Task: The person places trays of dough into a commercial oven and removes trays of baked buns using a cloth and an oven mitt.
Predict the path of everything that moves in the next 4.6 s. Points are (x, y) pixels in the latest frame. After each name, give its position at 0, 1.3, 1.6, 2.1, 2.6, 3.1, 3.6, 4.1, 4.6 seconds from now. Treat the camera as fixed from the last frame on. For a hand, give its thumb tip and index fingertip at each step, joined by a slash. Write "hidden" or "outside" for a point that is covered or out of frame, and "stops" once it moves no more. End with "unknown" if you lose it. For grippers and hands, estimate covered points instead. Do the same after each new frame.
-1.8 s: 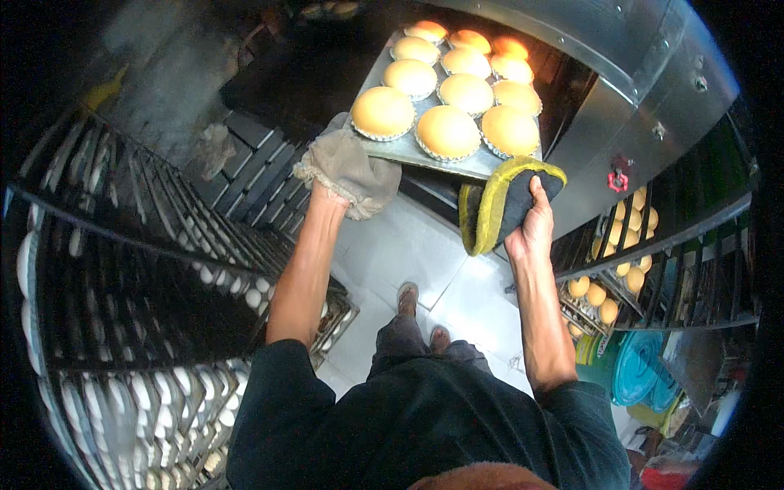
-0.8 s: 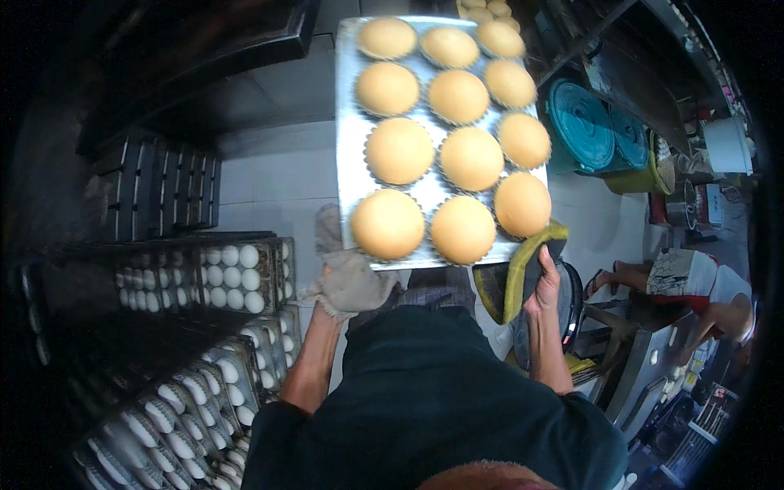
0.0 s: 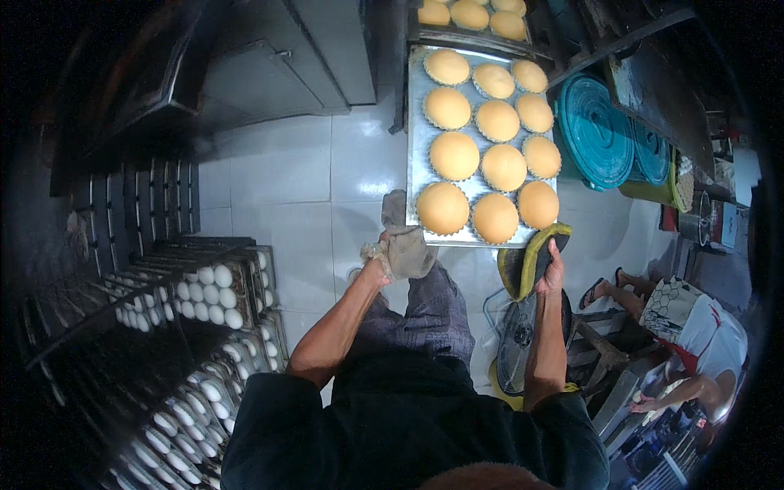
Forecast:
tray of golden baked buns: (486, 145) (361, 101) stops
tray of golden baked buns: hidden hidden hidden (85, 53) (74, 64) (43, 108) (71, 139) (111, 220) (292, 222)
beige cloth: (401, 247) (301, 220) (97, 138) (109, 46) (106, 58) (87, 113) (147, 162) (147, 287) (246, 320)
yellow and dark grey oven mitt: (534, 261) (389, 85) (187, 74) (191, 72) (185, 76) (149, 85) (191, 146) (268, 246) (398, 342)
left hand: (422, 253)/(416, 250) (269, 169)/(287, 166) (111, 120)/(114, 118) (115, 44)/(113, 46) (109, 56)/(109, 57) (90, 100)/(88, 100) (150, 140)/(149, 134) (159, 269)/(147, 272) (260, 318)/(260, 316)
right hand: (552, 242)/(543, 234) (405, 120)/(411, 87) (185, 94)/(187, 62) (201, 83)/(230, 46) (190, 79)/(221, 42) (136, 65)/(151, 68) (173, 119)/(174, 121) (271, 234)/(272, 220) (402, 329)/(403, 309)

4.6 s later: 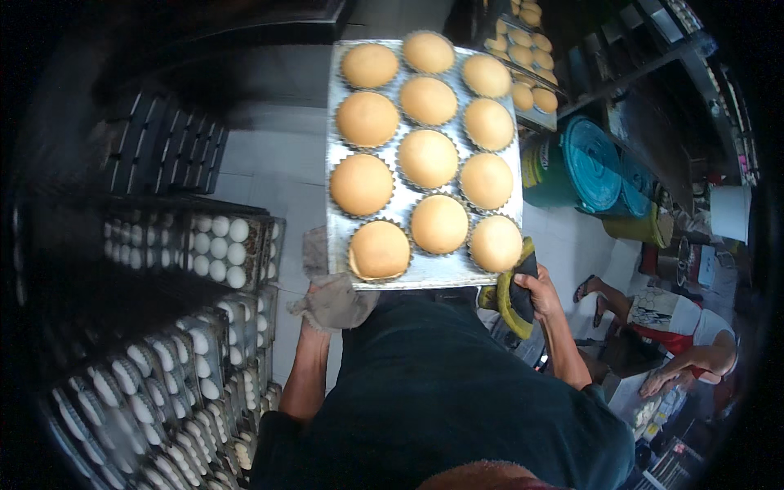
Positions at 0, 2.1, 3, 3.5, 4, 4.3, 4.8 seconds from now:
tray of golden baked buns: (426, 159) (520, 103) stops
tray of white dough buns: (223, 249) (223, 249) (250, 259) (260, 282) (260, 289) (208, 258) (198, 55)
beige cloth: (333, 294) (383, 227) (288, 296) (327, 322) (405, 379) (359, 381) (190, 186)
yellow and dark grey oven mitt: (514, 292) (639, 138) stops
left hand: (351, 290)/(351, 290) (348, 257)/(358, 249) (279, 305)/(279, 294) (319, 332)/(319, 318) (382, 368)/(390, 357) (336, 350)/(342, 341) (186, 172)/(185, 165)
right hand: (517, 278)/(510, 264) (517, 191)/(514, 185) (267, 213)/(272, 217) (316, 229)/(324, 233) (382, 230)/(389, 240) (358, 188)/(367, 203) (313, 48)/(308, 62)

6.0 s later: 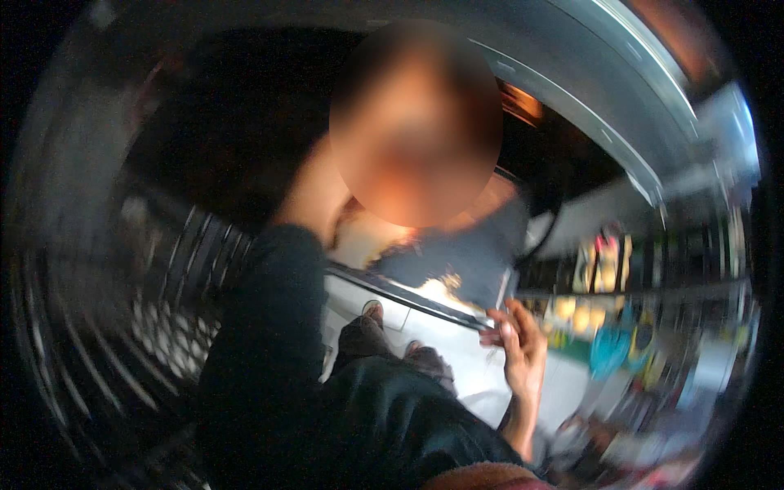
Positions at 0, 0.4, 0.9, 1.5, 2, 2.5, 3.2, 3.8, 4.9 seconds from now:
tray of white dough buns: hidden (280, 372) (280, 372) (280, 376) (307, 384) (343, 410) outside outside outside
beige cloth: hidden (404, 179) (344, 415) (324, 407) (344, 411) (387, 463) (361, 471) (340, 471) outside
left hand: (409, 77)/(415, 82) (375, 236)/(378, 227) (347, 434)/(349, 429) (324, 411)/(323, 405) (346, 411)/(342, 409) (380, 469)/(381, 461) (345, 465)/(346, 455) (323, 481)/(321, 471) outside
right hand: (507, 324)/(509, 303) (422, 383)/(409, 363) (350, 374)/(350, 373) (306, 330)/(307, 330) (342, 347)/(347, 350) (397, 387)/(403, 392) (424, 465)/(423, 465) (401, 424)/(398, 416) (519, 478)/(523, 473)

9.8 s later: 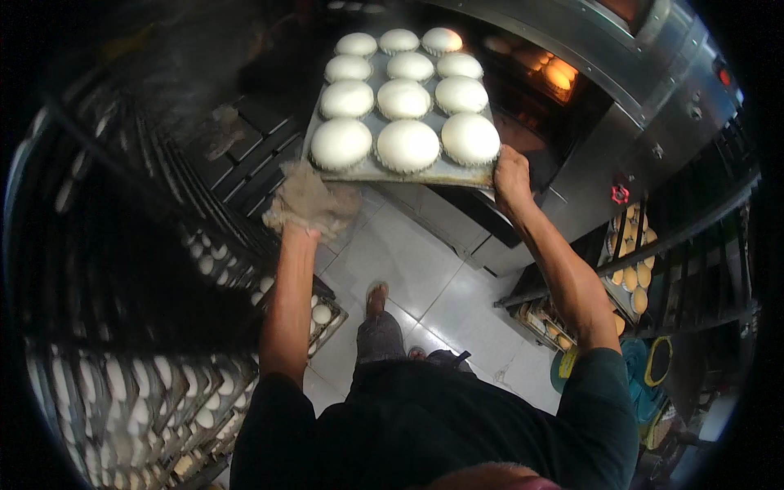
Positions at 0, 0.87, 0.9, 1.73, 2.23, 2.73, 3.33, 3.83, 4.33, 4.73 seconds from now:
tray of white dough buns: (402, 108) (412, 42) (416, 38) hidden hidden hidden hidden hidden hidden hidden
tray of white dough buns: (300, 312) (300, 312) (300, 312) (300, 312) (300, 312) (300, 312) (300, 312) (298, 343) (314, 363) (333, 382)
beige cloth: (314, 203) hidden hidden hidden hidden hidden hidden (327, 396) (337, 407) (363, 437)
right hand: (500, 146)/(484, 152) (462, 93)/(454, 98) (463, 94)/(455, 99) (516, 118)/(523, 118) unknown

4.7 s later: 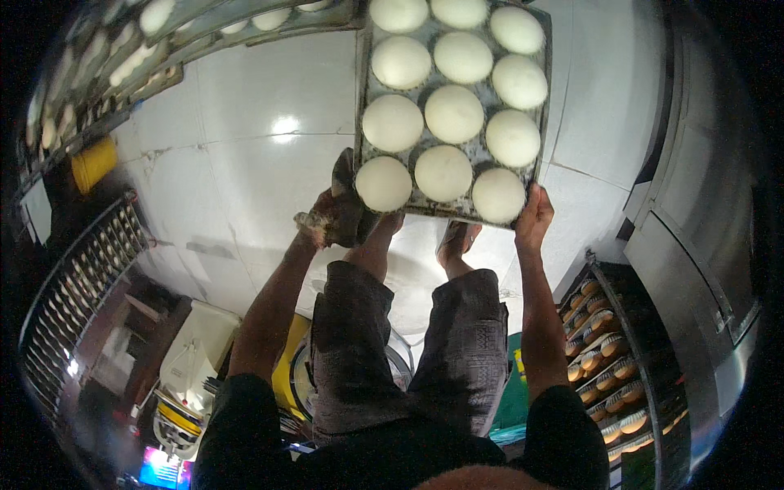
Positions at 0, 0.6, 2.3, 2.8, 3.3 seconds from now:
tray of white dough buns: (453, 98) outside hidden hidden hidden
beige cloth: (341, 211) (255, 448) hidden hidden hidden
left hand: (324, 208)/(338, 186) (231, 442)/(265, 417) unknown
right hand: (535, 183)/(521, 191) (567, 486)/(542, 481) unknown

